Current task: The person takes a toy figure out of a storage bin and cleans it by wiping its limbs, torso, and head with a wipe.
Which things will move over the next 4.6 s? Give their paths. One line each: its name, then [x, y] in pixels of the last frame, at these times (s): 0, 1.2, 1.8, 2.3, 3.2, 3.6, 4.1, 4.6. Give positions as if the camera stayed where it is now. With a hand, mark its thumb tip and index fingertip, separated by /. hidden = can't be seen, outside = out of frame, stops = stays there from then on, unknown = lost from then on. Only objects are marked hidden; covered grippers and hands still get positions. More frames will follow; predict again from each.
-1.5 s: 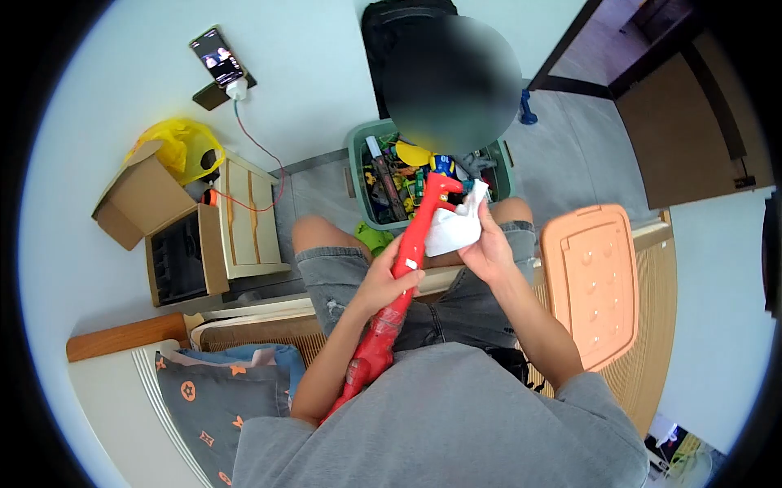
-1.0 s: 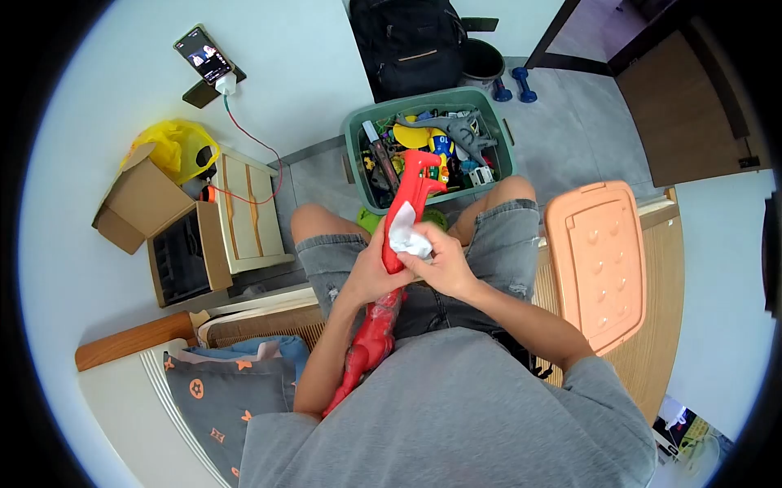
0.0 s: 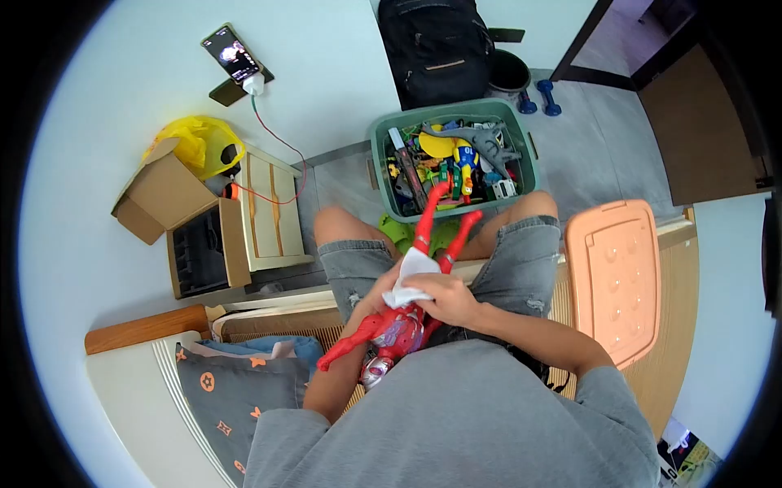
red and silver action figure: [408, 311] [397, 231] [407, 179] [394, 196] [404, 204] stops
white wipe: [412, 278] [437, 199] [455, 177] [442, 196] [441, 201] [425, 188] [422, 190] [425, 195]
left hand: [406, 268]/[416, 260] [433, 291]/[421, 249] [382, 204]/[389, 177] [414, 237]/[385, 197] [405, 236]/[384, 208] [411, 238]/[389, 210] stops
right hand: [415, 299]/[408, 286] [438, 207]/[434, 203] [449, 186]/[436, 180] [436, 200]/[439, 185] [440, 197]/[446, 184] [418, 187]/[427, 179] [412, 191]/[439, 148] [415, 194]/[448, 138]

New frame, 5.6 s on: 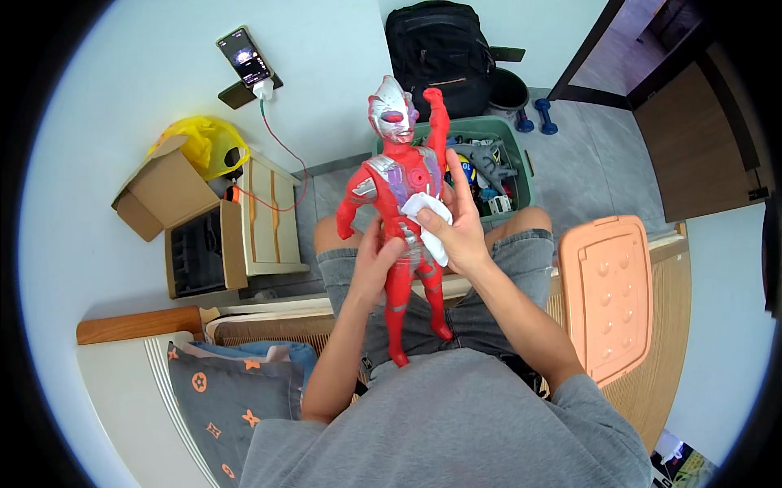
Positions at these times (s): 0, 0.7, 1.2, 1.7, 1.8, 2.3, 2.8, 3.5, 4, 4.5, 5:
white wipe: [428, 218] [434, 206] [436, 207] [441, 207] [441, 211] [445, 210] [444, 213] [446, 202] [448, 202] [441, 211] [440, 206]
left hand: [394, 232]/[394, 210] [417, 234]/[400, 201] unknown
right hand: [420, 212]/[446, 157] [426, 196]/[442, 163] [433, 196]/[443, 168] [439, 192]/[447, 169] [442, 191]/[449, 169] [442, 186]/[455, 158] [440, 186]/[449, 157] [430, 191]/[441, 174] [437, 179]/[440, 168] [434, 196]/[438, 184] [428, 191]/[438, 179]

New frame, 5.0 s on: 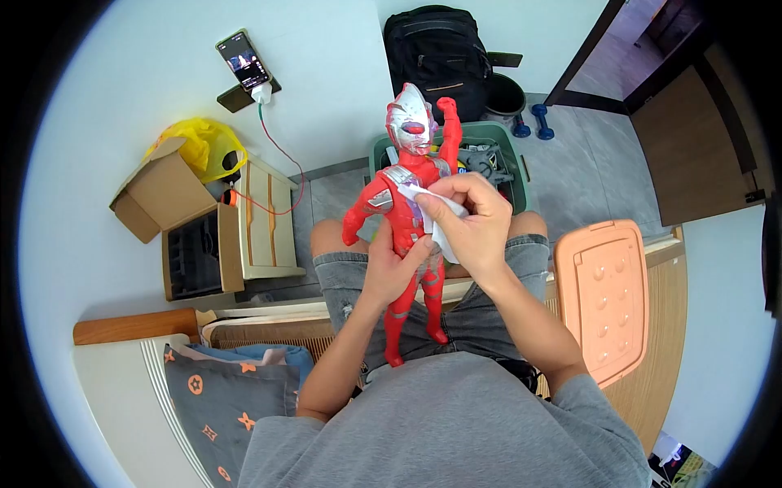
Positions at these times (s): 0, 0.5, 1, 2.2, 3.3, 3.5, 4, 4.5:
white wipe: [436, 211] [433, 209] [419, 210] [403, 212] [445, 212] [445, 211] [434, 211] [435, 195]
right hand: [424, 196]/[435, 184] [423, 194]/[436, 184] [420, 204]/[427, 196] [407, 210]/[409, 197] [433, 156]/[452, 134] [431, 151]/[459, 128] [430, 163]/[461, 143] [428, 188]/[443, 166]

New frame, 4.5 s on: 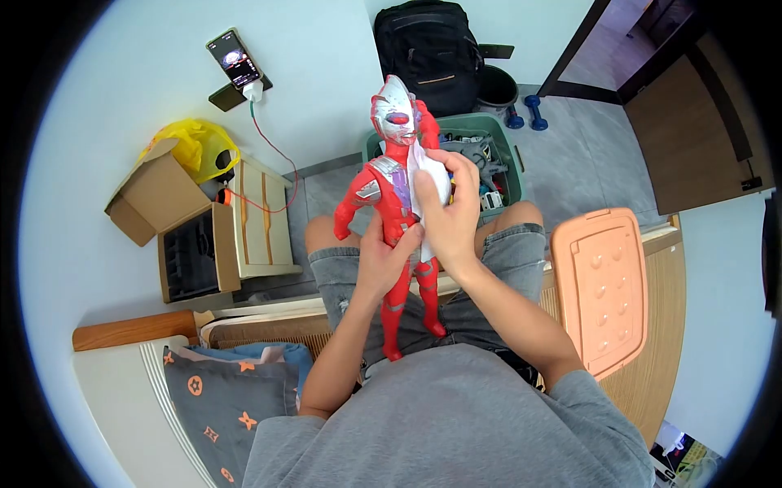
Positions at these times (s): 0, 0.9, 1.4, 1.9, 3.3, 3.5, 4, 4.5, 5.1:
red and silver action figure: [401, 212] [402, 212] [403, 211] [406, 211] [414, 212] [412, 212] [408, 213] [408, 211] [422, 217]
white wipe: [426, 184] [438, 193] [440, 202] [443, 192] [453, 192] [450, 197] [447, 203] [446, 192] [457, 197]
left hand: [419, 229]/[407, 206] [413, 225]/[401, 205] [415, 224]/[403, 207] [421, 227]/[409, 206] [426, 228]/[414, 206] [427, 228]/[414, 204] [423, 228]/[411, 204] [422, 226]/[410, 205] [437, 238]/[422, 215]
right hand: [419, 177]/[434, 155] [430, 181]/[434, 170] [431, 189]/[436, 183] [436, 180]/[444, 176] [444, 182]/[451, 177] [441, 188]/[451, 183] [441, 192]/[448, 191] [437, 185]/[446, 184] [454, 191]/[466, 180]

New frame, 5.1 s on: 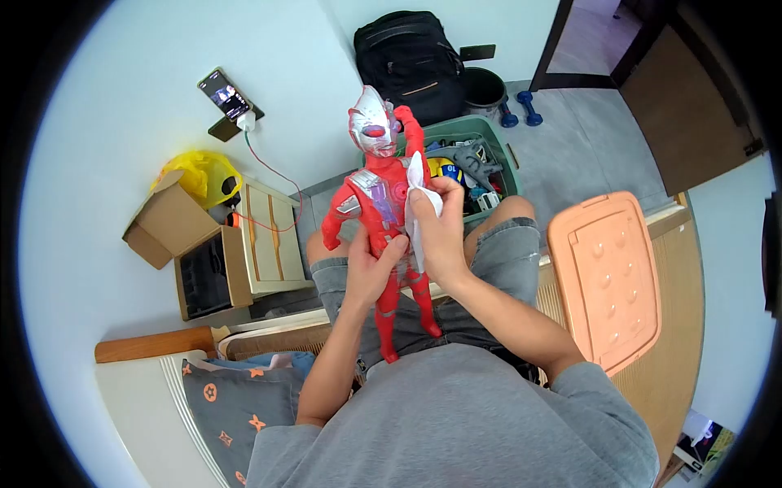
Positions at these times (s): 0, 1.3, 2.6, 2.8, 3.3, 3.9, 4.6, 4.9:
red and silver action figure: [389, 221] [521, 241] [475, 212] [475, 208] [485, 211] [486, 206] stops
white wipe: [419, 198] [557, 217] [509, 175] [511, 176] [522, 182] [523, 178] stops
left hand: [403, 238]/[391, 218] [516, 276]/[509, 241] [332, 225]/[331, 216] [278, 187]/[274, 182] [213, 121]/[195, 134] [243, 96]/[213, 108] stops
right hand: [411, 192]/[429, 180] [559, 217]/[564, 183] [497, 172]/[519, 149] [498, 174]/[519, 150] [508, 177]/[532, 160] [512, 175]/[533, 158] [510, 169]/[529, 155] [507, 169]/[527, 155]

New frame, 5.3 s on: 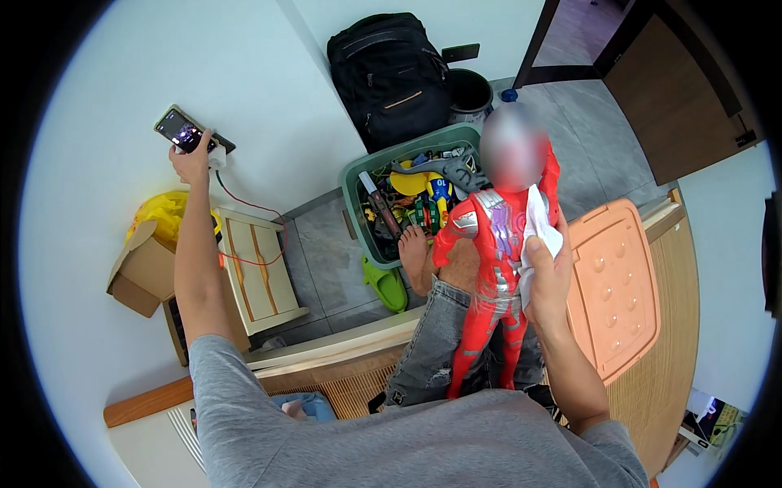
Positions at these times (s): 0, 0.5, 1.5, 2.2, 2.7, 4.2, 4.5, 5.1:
red and silver action figure: [501, 265] [494, 261] [487, 256] [499, 260] [501, 264] [498, 266] [500, 265] [497, 259]
white wipe: [540, 231] [532, 224] [514, 237] [537, 190] [486, 194] [504, 158] [492, 155] [563, 154]
left hand: [209, 129]/[172, 146] [395, 211]/[381, 177] [485, 256]/[447, 187] [494, 236]/[460, 192] [503, 246]/[473, 200] [495, 246]/[474, 186] stops
right hand: [533, 233]/[545, 200] [519, 231]/[547, 197] [509, 243]/[516, 230] [517, 186]/[520, 177] [510, 198]/[503, 187] [518, 183]/[511, 165] [517, 185]/[508, 168] [571, 164]/[567, 149]

